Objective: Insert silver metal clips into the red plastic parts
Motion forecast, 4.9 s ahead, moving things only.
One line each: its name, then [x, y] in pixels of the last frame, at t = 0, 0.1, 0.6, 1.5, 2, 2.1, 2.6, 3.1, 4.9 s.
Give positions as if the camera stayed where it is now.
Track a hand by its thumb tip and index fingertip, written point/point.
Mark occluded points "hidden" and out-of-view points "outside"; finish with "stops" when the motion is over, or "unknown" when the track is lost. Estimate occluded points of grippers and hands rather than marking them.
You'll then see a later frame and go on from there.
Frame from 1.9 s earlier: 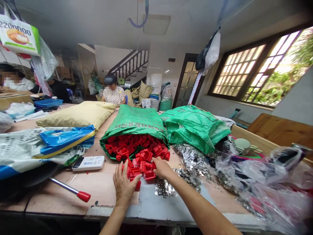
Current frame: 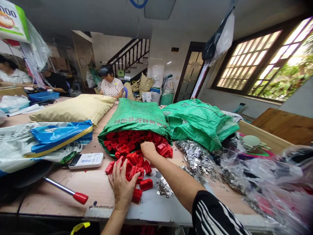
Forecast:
left hand: [135, 171]/[126, 160] [135, 171]/[126, 159] [134, 170]/[127, 161] [151, 169]/[151, 160] [150, 153]/[141, 146] [150, 152]/[142, 146] [150, 146]/[150, 146] [150, 153]/[148, 146] [147, 156]/[146, 155]
right hand: [140, 150]/[141, 146] [140, 150]/[141, 145] [147, 150]/[145, 146] [148, 147]/[147, 146] [149, 144]/[147, 142] [149, 143]/[147, 141] [148, 143]/[147, 141] [149, 143]/[148, 141] [151, 150]/[147, 150]

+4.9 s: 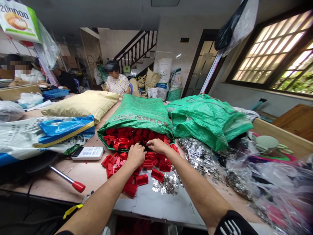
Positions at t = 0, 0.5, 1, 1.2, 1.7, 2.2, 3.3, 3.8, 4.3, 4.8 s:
small yellow-handled screwdriver: hidden hidden hidden hidden hidden hidden [209, 204] [199, 197] [191, 192] [190, 192]
left hand: [146, 152]/[145, 151] [147, 154]/[146, 152] [131, 151]/[130, 144] [126, 152]/[124, 145] [124, 152]/[123, 144] [125, 152]/[124, 146] [123, 151]/[123, 147] [131, 155]/[127, 148] [155, 177]/[158, 169] [154, 171]/[158, 174]
right hand: [150, 146]/[147, 146] [147, 143]/[147, 142] [145, 125]/[147, 125] [144, 118]/[145, 117] [142, 107]/[146, 111] [139, 135]/[143, 133] [201, 199]/[194, 193] [188, 191]/[186, 187] stops

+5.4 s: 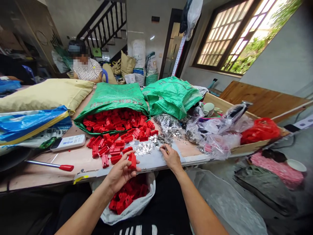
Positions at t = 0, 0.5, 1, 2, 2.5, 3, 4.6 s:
red plastic part: [132, 161] [129, 176] [145, 163] [146, 169] [145, 168] [144, 171] [128, 180]
small yellow-handled screwdriver: [165, 148] [166, 148] [160, 156] [162, 155] [160, 157] [162, 154] [218, 149]
left hand: [133, 163]/[133, 153] [135, 171]/[132, 164] [153, 154]/[151, 157] [154, 158]/[151, 162] [152, 158]/[150, 162] [150, 160]/[148, 164] [131, 182]/[128, 170]
right hand: [162, 149]/[161, 149] [162, 149]/[162, 150] [155, 157]/[155, 156] [156, 156]/[155, 156] [153, 159]/[151, 156] [161, 154]/[156, 151] [211, 146]/[207, 145]

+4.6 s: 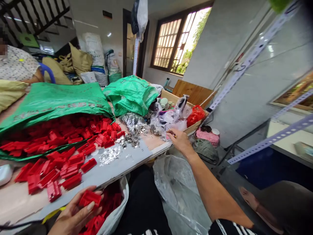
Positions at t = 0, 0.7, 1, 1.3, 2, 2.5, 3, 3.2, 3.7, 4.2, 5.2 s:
red plastic part: [90, 199] [87, 199] [88, 199] [89, 203] [90, 212] [90, 211] [96, 215] [97, 210] [93, 206] [89, 213] [85, 197]
small yellow-handled screwdriver: [172, 134] [133, 153] [125, 161] [113, 178] [106, 196] [108, 193] [112, 191] [112, 191] [110, 186] [107, 193] [124, 153]
silver metal clip: hidden [128, 156] [118, 164] [99, 186] [93, 203] hidden hidden hidden hidden hidden hidden
left hand: [93, 201]/[92, 186] [91, 201]/[88, 190] [95, 203]/[89, 191] [88, 202]/[90, 185] [88, 202]/[99, 192] [88, 204]/[101, 187] [94, 203]/[104, 187] [95, 197]/[106, 185] [98, 207]/[99, 192] [94, 217]/[96, 203] [86, 203]/[84, 187]
right hand: [167, 134]/[165, 133] [130, 154]/[129, 155] [120, 163]/[120, 161] [102, 184]/[102, 185] [98, 199]/[87, 205] [100, 199]/[92, 204] [98, 207]/[106, 197] [99, 203]/[109, 194] [97, 200]/[105, 191] [95, 211]/[100, 198] [121, 157]/[120, 156]

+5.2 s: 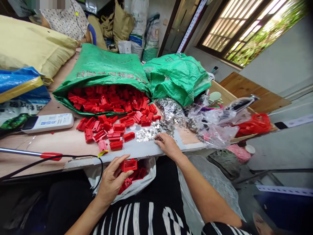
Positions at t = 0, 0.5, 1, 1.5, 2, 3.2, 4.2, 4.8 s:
red plastic part: [130, 165] [129, 168] [126, 163] [129, 165] [131, 172] [133, 175] [136, 169] [135, 172]
small yellow-handled screwdriver: [160, 139] [161, 138] [162, 140] [151, 155] [145, 162] [148, 169] [151, 158] [148, 160]
silver metal clip: hidden [155, 139] [156, 140] [142, 158] [136, 162] hidden hidden hidden
left hand: [131, 170]/[129, 156] [131, 174]/[126, 164] [122, 162]/[124, 162] [131, 170]/[125, 161] [133, 175]/[135, 165] [138, 179]/[137, 168] [139, 173]/[136, 164] [137, 174]/[137, 165]
right hand: [156, 141]/[155, 140] [157, 139]/[158, 139] [157, 141]/[156, 141] [142, 158]/[145, 158] [136, 164]/[135, 160] [142, 170]/[139, 168] [146, 164]/[146, 163] [140, 164]/[143, 164]

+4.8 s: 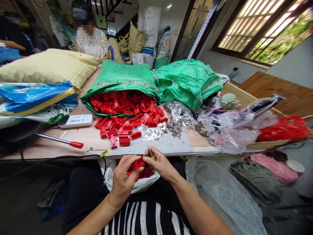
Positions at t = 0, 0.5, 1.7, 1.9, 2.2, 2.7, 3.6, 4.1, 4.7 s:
red plastic part: [138, 163] [137, 163] [137, 161] [138, 164] [138, 161] [138, 159] [138, 148] [139, 148] [137, 150]
left hand: [141, 166]/[141, 158] [139, 165]/[140, 157] [140, 163]/[139, 155] [142, 167]/[141, 159] [141, 163]/[140, 155] [141, 163]/[140, 155] [139, 151]/[143, 143] [139, 153]/[144, 144] [141, 154]/[140, 146]
right hand: [143, 157]/[146, 158] [142, 156]/[143, 158] [143, 155]/[147, 158] [142, 160]/[147, 160] [143, 158]/[147, 157] [143, 156]/[147, 156] [149, 154]/[146, 153] [148, 153]/[146, 154] [152, 153]/[148, 152]

